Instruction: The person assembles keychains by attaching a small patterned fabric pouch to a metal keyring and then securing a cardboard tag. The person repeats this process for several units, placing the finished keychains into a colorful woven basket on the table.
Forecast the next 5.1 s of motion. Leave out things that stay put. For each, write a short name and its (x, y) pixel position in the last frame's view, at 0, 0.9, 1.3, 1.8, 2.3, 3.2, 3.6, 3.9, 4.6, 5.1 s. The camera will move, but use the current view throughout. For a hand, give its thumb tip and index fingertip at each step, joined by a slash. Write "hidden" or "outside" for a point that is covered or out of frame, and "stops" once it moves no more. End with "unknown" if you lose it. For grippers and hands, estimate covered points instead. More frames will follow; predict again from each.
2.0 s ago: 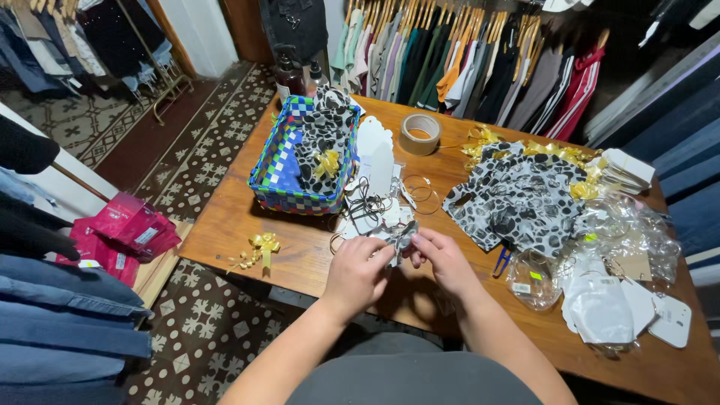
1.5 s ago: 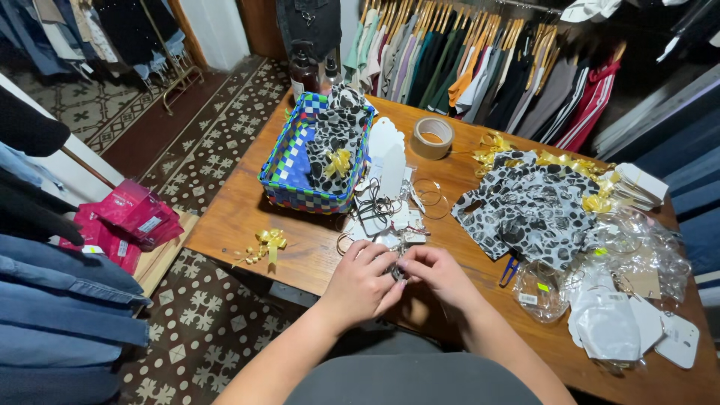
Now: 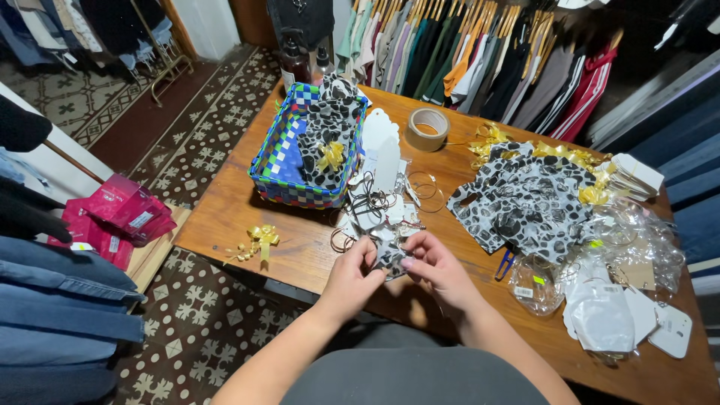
black-and-white spotted pouch: (389, 258) (383, 267) (380, 277) (379, 273) (382, 269) (383, 268) (382, 269) (382, 269) (391, 265) (390, 274)
small clear jewelry packet: hidden hidden hidden hidden (407, 247) (438, 242) (444, 234) (458, 243) (431, 242) (401, 265)
left hand: (379, 273)/(366, 266) (382, 281)/(365, 279) (367, 276)/(369, 265) (364, 269)/(366, 262) (365, 265)/(368, 259) (365, 263)/(367, 257) (364, 263)/(367, 257) (366, 263)/(368, 257) (375, 259)/(374, 255) (373, 259)/(371, 253)
right hand: (402, 262)/(406, 247) (400, 275)/(400, 261) (413, 232)/(410, 222) (413, 239)/(406, 202) (420, 242)/(420, 236) (437, 232)/(433, 223) (443, 232)/(434, 225) (447, 235)/(450, 232) (439, 234)/(438, 215) (406, 266)/(410, 269)

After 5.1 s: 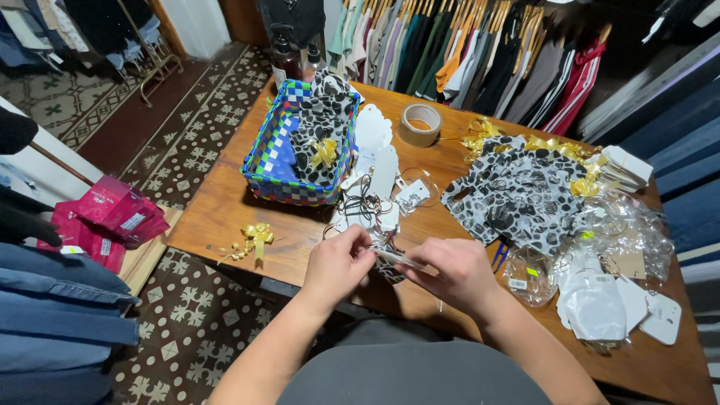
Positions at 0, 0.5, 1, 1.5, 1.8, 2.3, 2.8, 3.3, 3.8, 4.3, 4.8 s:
black-and-white spotted pouch: (387, 269) (392, 270) (399, 274) (366, 237) (368, 236) (358, 238) (361, 240) (385, 275) (386, 286) (383, 263) (386, 278)
small clear jewelry packet: (397, 259) (414, 269) (406, 260) (412, 249) (414, 246) hidden hidden hidden hidden hidden hidden
left hand: (370, 254)/(367, 248) (380, 254)/(368, 262) (395, 252)/(386, 256) (402, 260)/(395, 262) (410, 264)/(400, 267) (413, 266)/(401, 272) (397, 253)/(391, 262) (392, 255)/(382, 226) (385, 257)/(393, 264) (377, 253)/(389, 250) (380, 258)/(388, 240)
right hand: (403, 260)/(407, 262) (408, 275)/(415, 271) (404, 265)/(415, 262) (408, 248)/(413, 244) (407, 250)/(414, 241) (402, 260)/(399, 250) (398, 270)/(390, 257) (412, 250)/(406, 247) (403, 264)/(395, 264) (406, 271)/(401, 261) (410, 271)/(417, 270)

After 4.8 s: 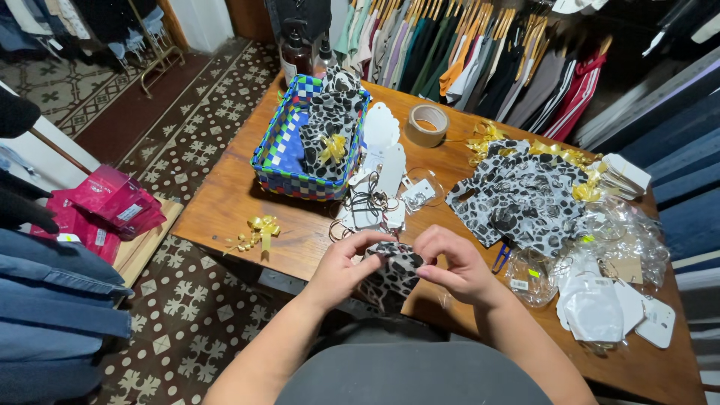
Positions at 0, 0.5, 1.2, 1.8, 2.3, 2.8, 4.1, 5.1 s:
black-and-white spotted pouch: (390, 276) (408, 299) (397, 244) (417, 243) (409, 254) (389, 232) (307, 123) (330, 129)
left hand: (385, 256)/(394, 239) (400, 277)/(401, 271) (371, 246)/(375, 251) (364, 245)/(363, 255) (363, 227)/(367, 229) (349, 234)/(357, 195) (299, 144)/(295, 141) (322, 153)/(313, 126)
right hand: (415, 269)/(421, 269) (405, 272)/(408, 275) (412, 260)/(414, 253) (455, 249)/(443, 254) (433, 262)/(430, 269) (410, 254)/(416, 248) (353, 174)/(365, 149) (490, 214)/(506, 218)

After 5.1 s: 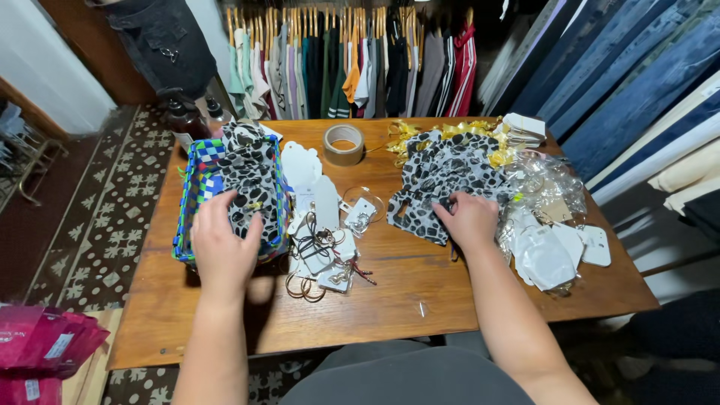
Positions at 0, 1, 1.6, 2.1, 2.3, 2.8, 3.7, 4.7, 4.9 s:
black-and-white spotted pouch: (425, 216) (376, 286) (368, 283) (365, 283) (371, 288) (358, 276) (369, 293) (354, 287) (355, 287)
left hand: (255, 215)/(234, 192) (366, 288)/(365, 289) (364, 288)/(364, 287) (357, 282)/(357, 282) (360, 284)/(366, 280) (351, 298)/(342, 297) (363, 301)/(364, 289) (333, 283)/(332, 284) (337, 278)/(335, 278)
right hand: (435, 205)/(451, 202) (380, 291)/(384, 294) (374, 294)/(380, 297) (370, 286)/(373, 281) (369, 293)/(369, 283) (380, 274)/(374, 274) (377, 305)/(363, 276) (359, 224)/(361, 196) (376, 204)/(372, 202)

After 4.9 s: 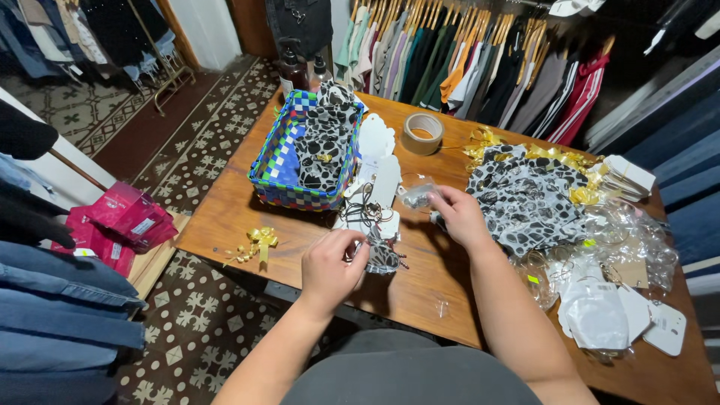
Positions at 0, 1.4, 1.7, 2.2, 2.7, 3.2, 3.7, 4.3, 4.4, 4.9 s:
black-and-white spotted pouch: (380, 258) (371, 242) (362, 251) (384, 243) (387, 273) (366, 277) (349, 259) (318, 160) stops
left hand: (367, 243)/(365, 242) (412, 268)/(412, 258) (413, 270)/(418, 259) (416, 279)/(422, 268) (390, 266)/(386, 262) (369, 250)/(363, 259) (338, 241)/(337, 249) (298, 168)/(298, 165) (302, 181)/(303, 180) (314, 176)/(303, 150)
right hand: (429, 197)/(426, 194) (405, 259)/(411, 260) (405, 269)/(412, 270) (401, 276)/(417, 281) (412, 259)/(413, 281) (395, 287)/(411, 284) (380, 249)/(395, 237) (337, 166)/(348, 139) (390, 180)/(402, 158) (446, 239)/(460, 223)

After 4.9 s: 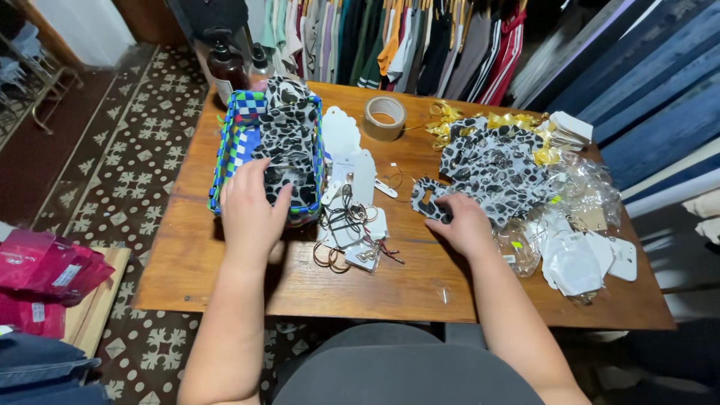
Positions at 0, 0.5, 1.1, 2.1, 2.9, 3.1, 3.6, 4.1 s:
black-and-white spotted pouch: (434, 201) (426, 271) (408, 279) (364, 290) (336, 253) (342, 257) (342, 257) (346, 263)
metal hoops on white tag: (393, 185) (393, 185) (393, 185) (393, 185) (421, 199) (418, 241) (401, 253) (413, 256)
left hand: (287, 187)/(268, 160) (392, 236)/(394, 219) (400, 257)/(404, 259) (343, 283)/(346, 274) (375, 269)/(356, 247) (395, 260)/(377, 221) (396, 247)/(401, 256) (389, 284)/(376, 256)
right hand: (429, 221)/(438, 202) (433, 249)/(433, 252) (431, 257)/(425, 235) (386, 323)/(382, 305) (428, 198)/(427, 191) (426, 231)/(415, 219) (419, 246)/(419, 251) (433, 252)/(433, 263)

